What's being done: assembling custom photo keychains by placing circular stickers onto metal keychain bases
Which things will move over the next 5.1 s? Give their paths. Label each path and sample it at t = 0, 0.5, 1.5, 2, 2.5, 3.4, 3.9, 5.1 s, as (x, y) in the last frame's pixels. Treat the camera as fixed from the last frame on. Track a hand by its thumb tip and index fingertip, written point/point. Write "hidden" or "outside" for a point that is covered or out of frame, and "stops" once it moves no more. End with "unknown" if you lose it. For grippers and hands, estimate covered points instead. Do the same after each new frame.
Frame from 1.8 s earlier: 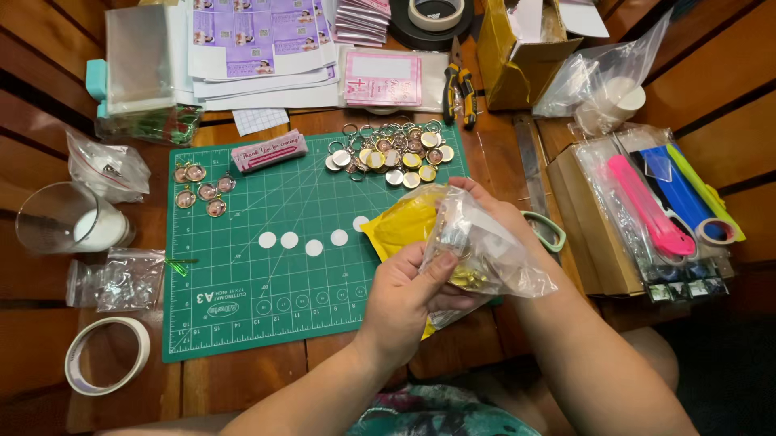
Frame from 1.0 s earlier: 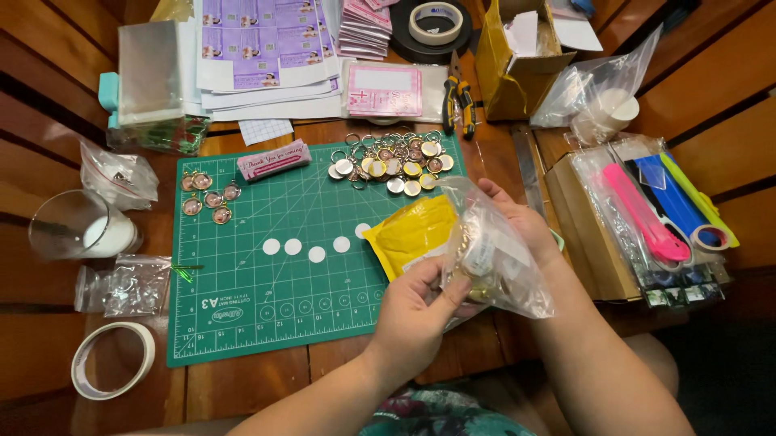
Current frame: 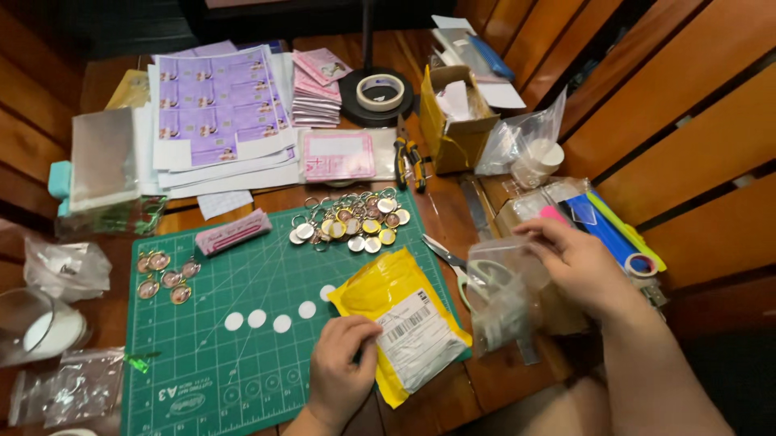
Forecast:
large clear zip bag: (524, 139) (511, 141) (530, 210) (508, 222) (593, 110) (517, 128) (525, 146) (525, 146)
left hand: (372, 334)/(377, 330) (370, 335)/(374, 332) (399, 251)/(452, 258) (446, 302)/(450, 260) (368, 311)/(365, 289) (368, 330)/(371, 320) stops
right hand: (530, 247)/(516, 233) (534, 140)/(521, 137) (601, 108)/(587, 138) (496, 141)/(507, 148) (678, 21)/(679, 17) (572, 99)/(567, 89) (517, 178)/(535, 188) (630, 178)/(621, 165)

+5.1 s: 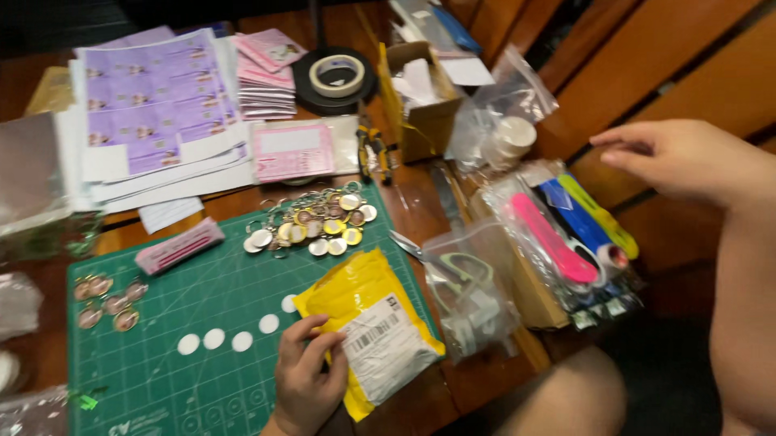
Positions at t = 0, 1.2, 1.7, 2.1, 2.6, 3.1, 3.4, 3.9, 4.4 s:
clear zip bag of pendant packets: (468, 293) (479, 299) (409, 262) (349, 231) (140, 430) (163, 414) (160, 415) (174, 413) (178, 406)
left hand: (336, 344)/(339, 337) (346, 354)/(349, 345) (322, 365)/(326, 361) (225, 435)/(220, 429) (95, 419)/(133, 433) (132, 413)/(152, 432) (140, 407)/(158, 427) (148, 403)/(164, 424) (162, 399)/(174, 414)
right hand: (604, 158)/(595, 143) (488, 252)/(485, 226) unknown

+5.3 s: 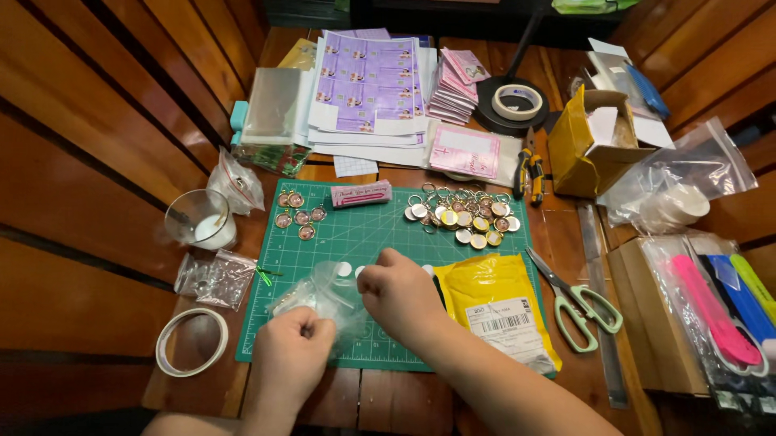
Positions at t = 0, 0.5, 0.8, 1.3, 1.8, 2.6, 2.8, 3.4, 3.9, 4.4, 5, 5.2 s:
clear zip bag of pendant packets: (318, 303) (315, 304) (323, 318) (357, 283) (380, 277) (390, 269) (388, 267) (370, 285) (364, 297) (373, 286) (376, 291) (367, 294)
small clear packet with white label: hidden hidden hidden hidden hidden hidden hidden (392, 271) (380, 295) (384, 283) (401, 287) (410, 269)
bunch of gold pendant bases: hidden hidden hidden hidden hidden hidden hidden (389, 272) (386, 278) (382, 284) (399, 289) (406, 274)
left hand: (320, 327)/(306, 348) (341, 327)/(333, 343) (372, 340)/(356, 361) (299, 263)/(326, 260) (348, 294)/(341, 254) (366, 324)/(345, 242) (365, 314)/(347, 244) (304, 283)/(353, 272) (303, 282)/(346, 269) (300, 273)/(342, 254) (299, 282)/(337, 264) (289, 286)/(326, 271)
right hand: (374, 289)/(362, 292) (361, 328)/(350, 335) (357, 347)/(325, 299) (355, 336)/(344, 230) (380, 297)/(375, 263) (399, 268)/(400, 268) (399, 273)/(400, 261) (422, 252)/(401, 236) (400, 293)/(387, 296) (403, 279)/(372, 249) (423, 269)/(396, 259) (433, 265)/(411, 235)

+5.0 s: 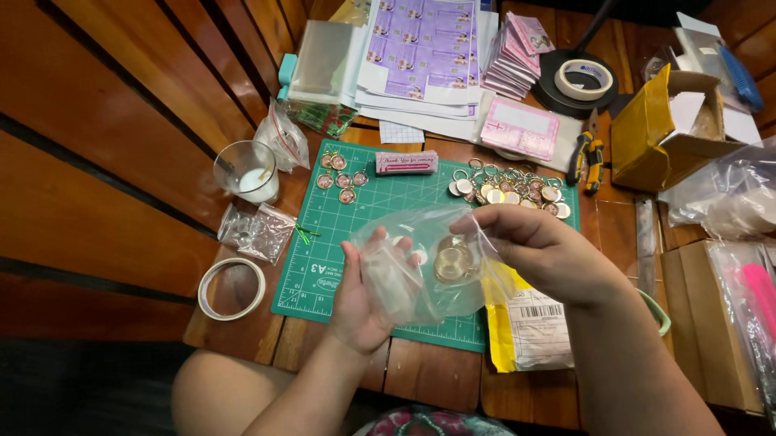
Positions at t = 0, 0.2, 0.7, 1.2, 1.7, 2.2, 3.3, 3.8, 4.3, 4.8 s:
clear zip bag of pendant packets: (424, 260) (414, 262) (360, 256) (364, 289) (369, 298) stops
small clear packet with white label: (456, 258) (464, 242) (484, 277) (481, 290) (456, 271) (463, 266) (468, 262) (455, 296) (459, 276) (461, 269)
bunch of gold pendant bases: (453, 260) (459, 247) (473, 281) (472, 294) (462, 286) (452, 278) hidden hidden hidden hidden
left hand: (342, 243)/(382, 229) (332, 246)/(369, 235) (281, 248)/(316, 243) (317, 270)/(322, 265) (393, 280)/(362, 236) (458, 294)/(451, 250) (441, 274)/(433, 260) (459, 291)/(452, 297) (463, 269)/(462, 280) (465, 260)/(466, 273)
right hand: (481, 243)/(454, 229) (489, 240)/(470, 206) (496, 262)/(503, 267) (482, 268)/(485, 268) (467, 262)/(464, 262) (484, 243)/(478, 243) (472, 266)/(467, 274) (462, 303)/(461, 308) (464, 282)/(463, 287) (467, 276)/(465, 279)

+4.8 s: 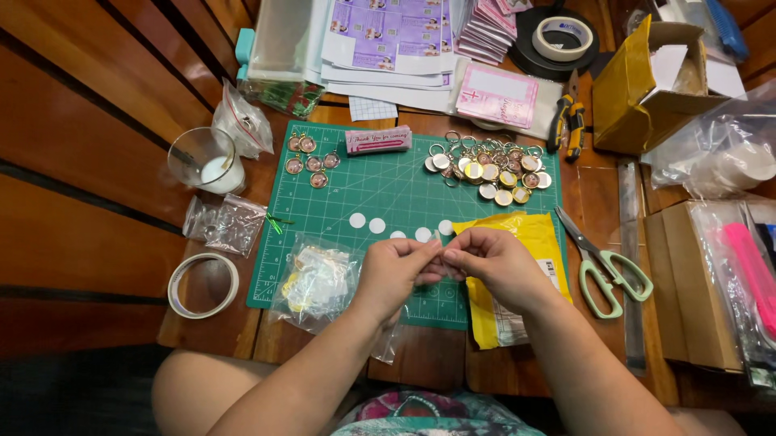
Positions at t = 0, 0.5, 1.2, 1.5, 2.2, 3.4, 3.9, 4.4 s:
small clear packet with white label: (439, 248) (440, 248) (444, 242) (442, 241) (443, 241) hidden (421, 206) (411, 195)
left hand: (441, 239)/(444, 252) (448, 242)/(446, 252) (442, 240)/(446, 246) (442, 241)/(447, 246) (443, 243)/(447, 247) (444, 252)/(438, 267) (399, 197)/(403, 198) (393, 184)/(395, 190)
right hand: (446, 255)/(444, 258) (447, 255)/(444, 255) (450, 252)/(446, 249) (448, 252)/(448, 248) (447, 255)/(448, 248) (446, 262)/(427, 246) (432, 224)/(421, 192) (435, 191)/(426, 185)

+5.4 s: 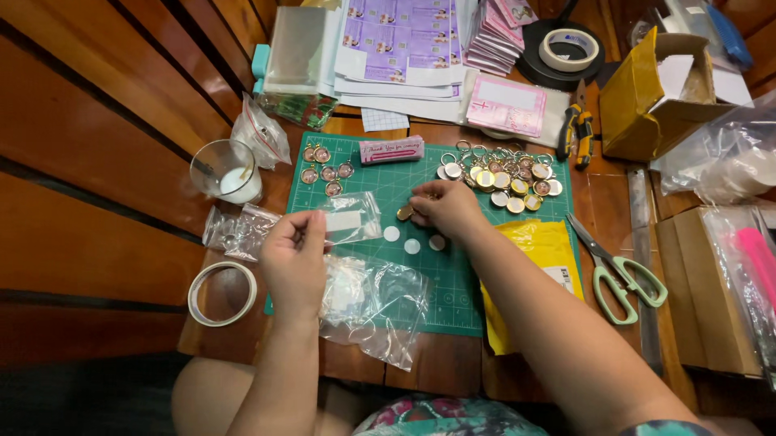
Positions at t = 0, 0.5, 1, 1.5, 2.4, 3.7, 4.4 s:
clear zip bag of pendant packets: (364, 305) (364, 305) (364, 305) (364, 305) (364, 305) (364, 305) (376, 292)
small clear packet with white label: (344, 220) (331, 222) (326, 221) (328, 222) (664, 71) hidden hidden
left hand: (317, 215)/(323, 217) (304, 218)/(308, 220) (298, 217)/(304, 220) (300, 218)/(304, 220) (377, 258)/(380, 246) (363, 306)/(368, 302) (410, 365)/(404, 313)
right hand: (411, 206)/(412, 194) (439, 215)/(432, 197) (455, 203)/(446, 197) (437, 212)/(445, 203) (679, 79)/(695, 65) (631, 112)/(632, 121) (573, 179)/(570, 146)

